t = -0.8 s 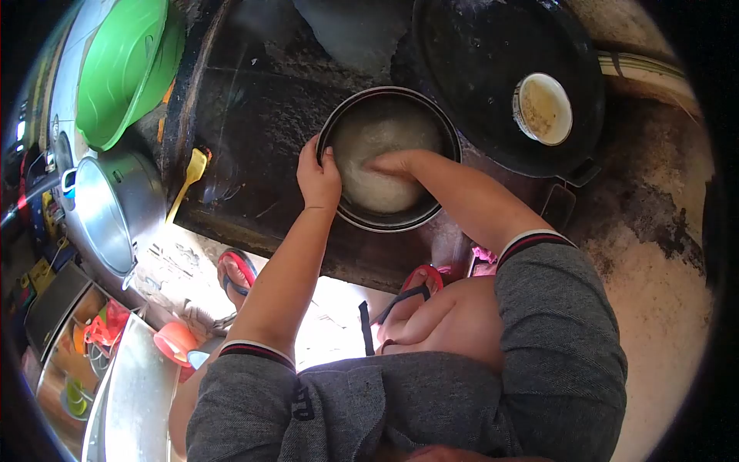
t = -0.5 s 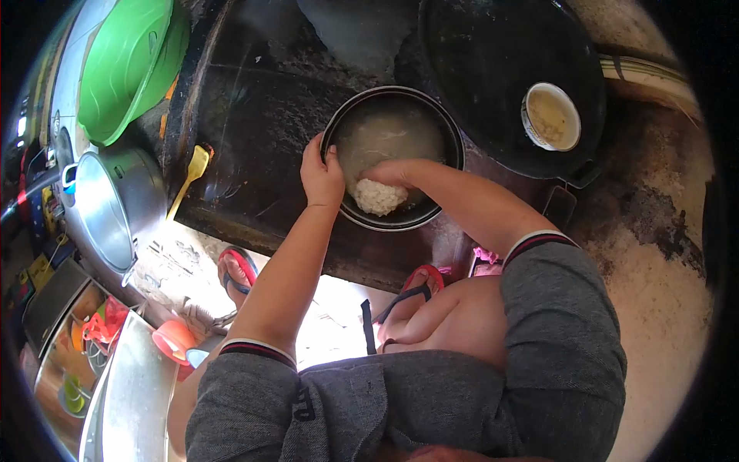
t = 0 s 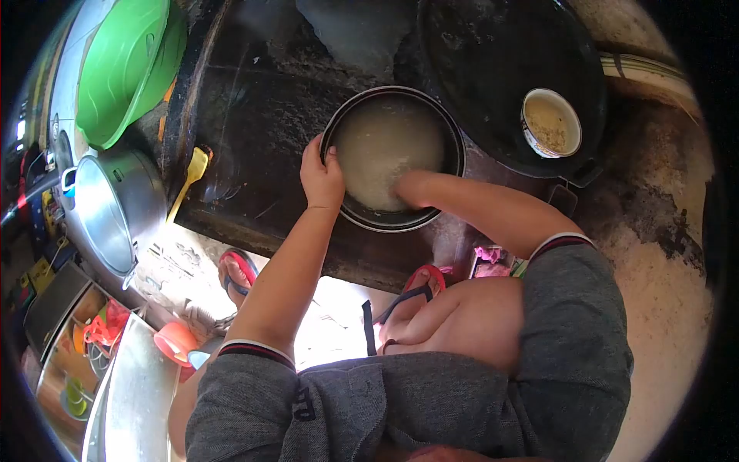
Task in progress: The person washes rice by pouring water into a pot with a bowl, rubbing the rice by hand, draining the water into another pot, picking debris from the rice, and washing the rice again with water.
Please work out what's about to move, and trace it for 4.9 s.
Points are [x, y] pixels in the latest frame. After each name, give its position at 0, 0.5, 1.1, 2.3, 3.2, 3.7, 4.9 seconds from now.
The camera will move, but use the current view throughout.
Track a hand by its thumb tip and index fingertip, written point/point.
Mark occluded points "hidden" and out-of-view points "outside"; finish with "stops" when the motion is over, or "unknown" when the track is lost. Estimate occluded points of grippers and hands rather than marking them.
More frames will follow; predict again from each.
right hand: [412, 199]/[404, 197] [385, 160]/[377, 153] [369, 192]/[376, 173] [383, 153]/[376, 149] [374, 147]/[358, 139] [370, 196]/[374, 175] [407, 162]/[403, 142]

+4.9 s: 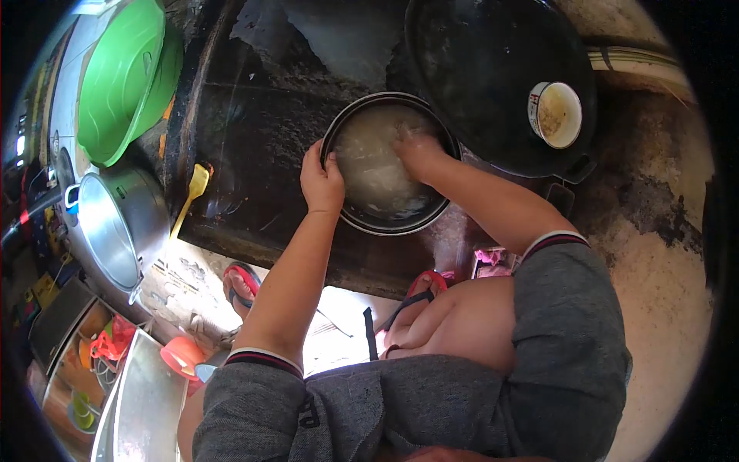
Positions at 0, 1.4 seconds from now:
right hand: [403, 170]/[398, 150] [389, 160]/[370, 145]

